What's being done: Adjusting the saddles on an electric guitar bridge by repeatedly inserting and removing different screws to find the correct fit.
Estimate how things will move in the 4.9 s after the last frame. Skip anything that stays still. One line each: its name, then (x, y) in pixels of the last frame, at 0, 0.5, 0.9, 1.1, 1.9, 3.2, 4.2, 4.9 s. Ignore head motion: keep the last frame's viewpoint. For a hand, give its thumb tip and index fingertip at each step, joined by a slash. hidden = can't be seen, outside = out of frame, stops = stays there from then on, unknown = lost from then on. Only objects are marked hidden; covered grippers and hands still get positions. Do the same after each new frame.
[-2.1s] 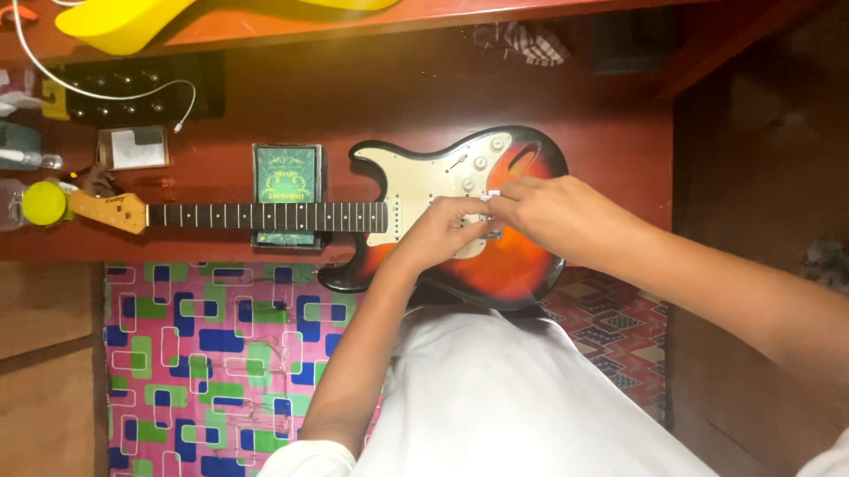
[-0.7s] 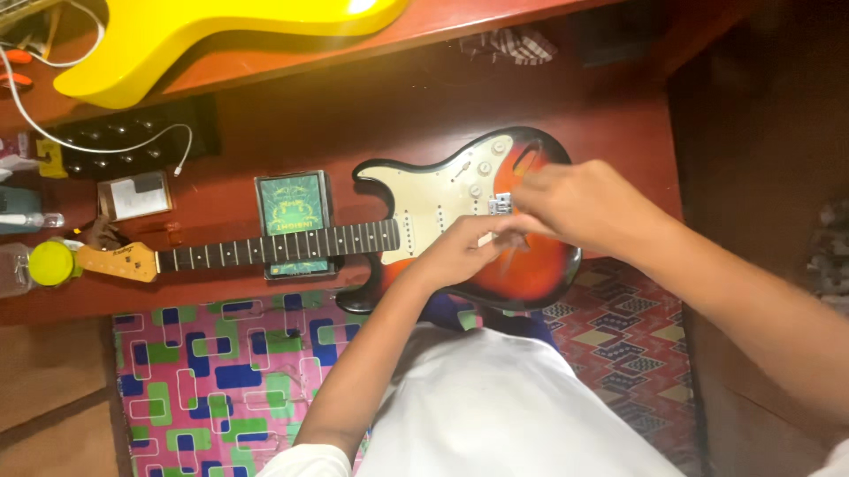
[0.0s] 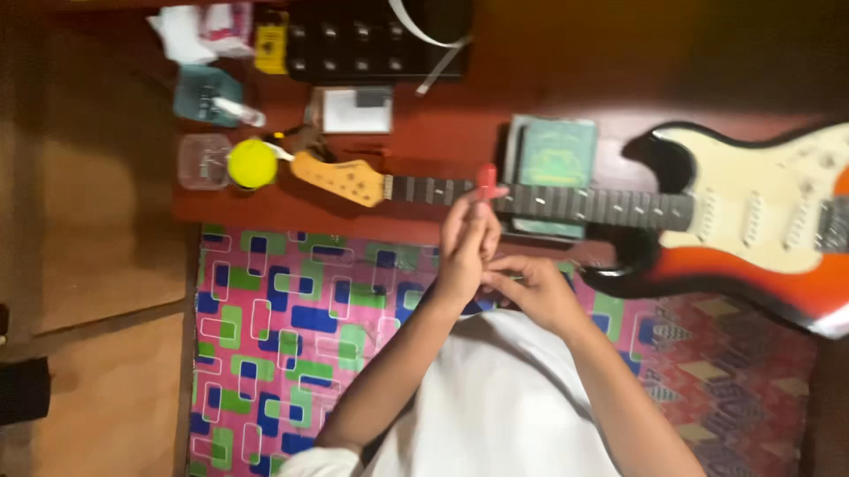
small red-handled screwdriver: (487, 193) (326, 185) (204, 163) (149, 168) (169, 162) (464, 252) (757, 213) (779, 239)
small metal screw: hidden hidden (264, 227) (207, 190) hidden hidden hidden hidden
left hand: (486, 211)/(505, 198) (330, 196)/(343, 177) (202, 171)/(215, 158) (158, 172)/(164, 164) (173, 173)/(173, 166) (468, 265)/(468, 259) (773, 230)/(761, 219) (801, 251)/(781, 245)
right hand: (485, 288)/(478, 276) (384, 274)/(385, 270) (268, 229)/(274, 222) (213, 196)/(218, 190) (200, 159)/(206, 155) (473, 269)/(485, 256) outside (844, 229)/(847, 222)

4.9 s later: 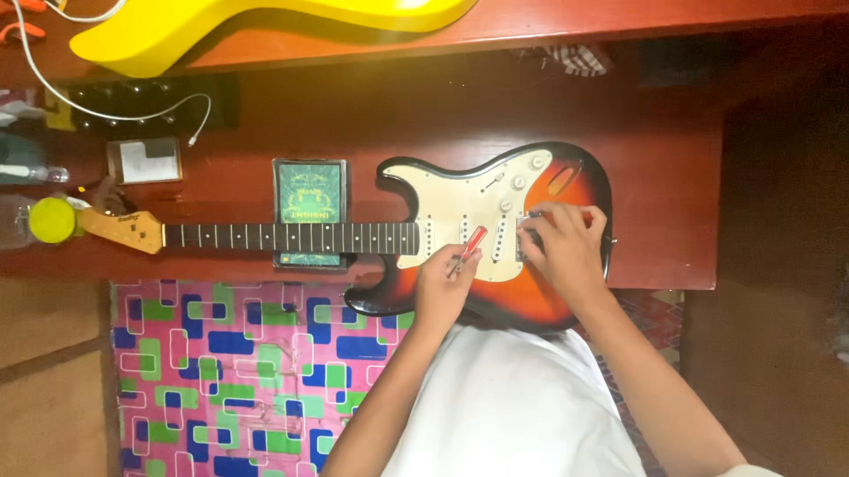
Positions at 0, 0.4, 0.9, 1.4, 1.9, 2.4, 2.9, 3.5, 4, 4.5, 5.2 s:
small red-handled screwdriver: (468, 249) (505, 244) (575, 238) (575, 237) (567, 238) (565, 238) (563, 237) (552, 226) (555, 218) stops
left hand: (481, 259)/(474, 253) (488, 251)/(506, 246) (515, 238)/(522, 225) (519, 235)/(523, 230) (518, 235)/(522, 230) (520, 236)/(523, 230) (519, 236)/(523, 231) (562, 243)/(565, 223) (557, 232)/(562, 214) (553, 228)/(558, 207) (549, 231)/(553, 214)
right hand: (523, 235)/(524, 228) (532, 247)/(533, 220) (587, 234)/(581, 231) (585, 232)/(579, 232) (573, 235)/(571, 233) (574, 236)/(571, 235) (560, 228)/(574, 239) (557, 230)/(571, 235) (554, 233)/(559, 231) (545, 235)/(544, 221) (534, 218)/(545, 209)

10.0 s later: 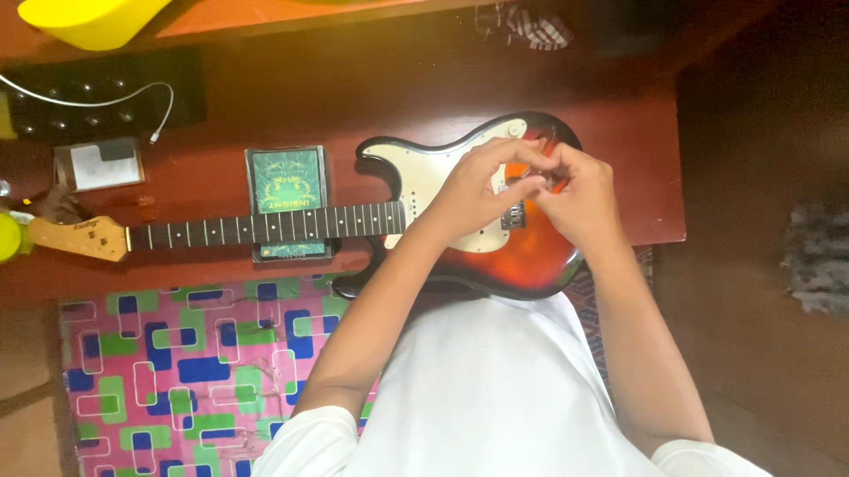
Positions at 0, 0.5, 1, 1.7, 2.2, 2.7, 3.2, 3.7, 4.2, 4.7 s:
small red-handled screwdriver: (541, 176) (537, 179) (533, 182) hidden hidden (537, 167) (320, 204) (128, 255) outside outside
small metal screw: hidden hidden hidden hidden hidden hidden (348, 236) (172, 295) hidden hidden
left hand: (545, 183)/(551, 156) (537, 179)/(536, 173) (534, 188)/(536, 168) (529, 197)/(535, 173) (534, 190)/(527, 177) (518, 187)/(534, 168) (329, 212)/(332, 192) (128, 262)/(142, 246) outside outside
right hand: (529, 185)/(538, 177) (553, 176)/(544, 167) (555, 186)/(555, 173) (547, 179)/(556, 171) (560, 178)/(557, 173) (526, 179)/(566, 161) (354, 247)/(350, 219) (164, 297)/(170, 291) (14, 314)/(14, 306) outside

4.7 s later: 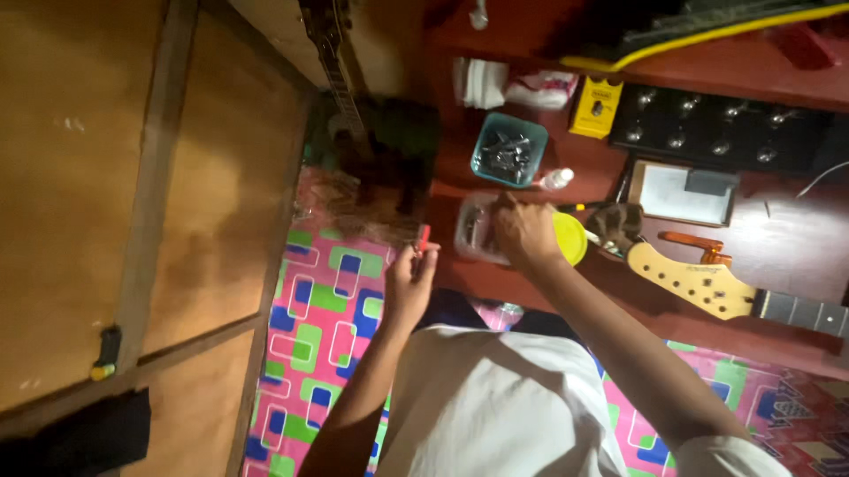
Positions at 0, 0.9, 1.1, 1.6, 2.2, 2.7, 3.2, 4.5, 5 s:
small red-handled screwdriver: (422, 245) (444, 240) (447, 241) (447, 241) (443, 234) (426, 230) (427, 231) (674, 328) (627, 319)
small metal screw: hidden hidden hidden hidden hidden hidden hidden (712, 350) (679, 349)
left hand: (433, 254)/(434, 249) (453, 260)/(449, 242) (456, 261)/(454, 238) (451, 258)/(453, 238) (455, 247)/(451, 242) (437, 238)/(439, 231) (439, 239)/(440, 234) (708, 348)/(700, 336) (647, 322)/(638, 314)
right hand: (504, 228)/(506, 231) (470, 230)/(483, 225) (475, 231)/(479, 234) (470, 233)/(471, 235) (494, 240)/(487, 240) (460, 225)/(468, 223) (459, 229)/(469, 226) (724, 349)/(719, 353) (683, 365)/(680, 345)

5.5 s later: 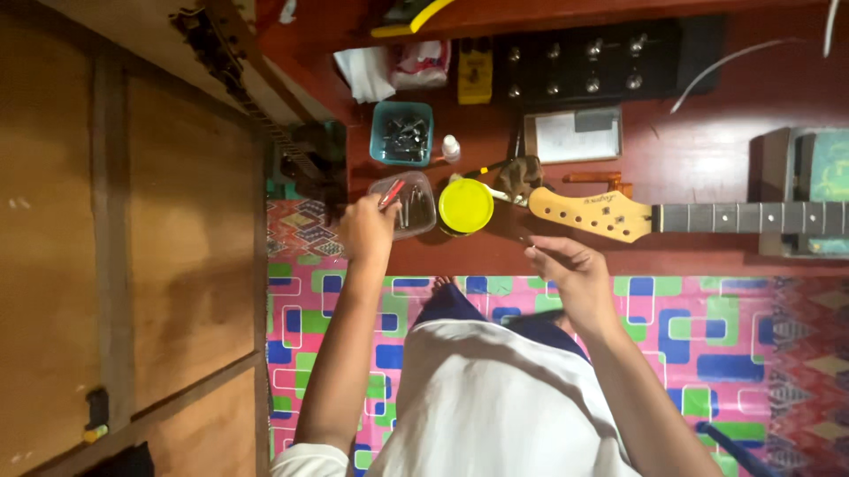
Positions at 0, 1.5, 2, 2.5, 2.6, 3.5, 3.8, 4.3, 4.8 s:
small red-handled screwdriver: (389, 197) outside outside outside outside outside outside outside outside
small metal screw: (524, 241) outside hidden hidden hidden hidden hidden hidden hidden
left hand: (395, 209)/(382, 207) outside outside outside outside outside outside outside outside
right hand: (525, 256)/(531, 242) outside outside outside outside outside outside outside outside

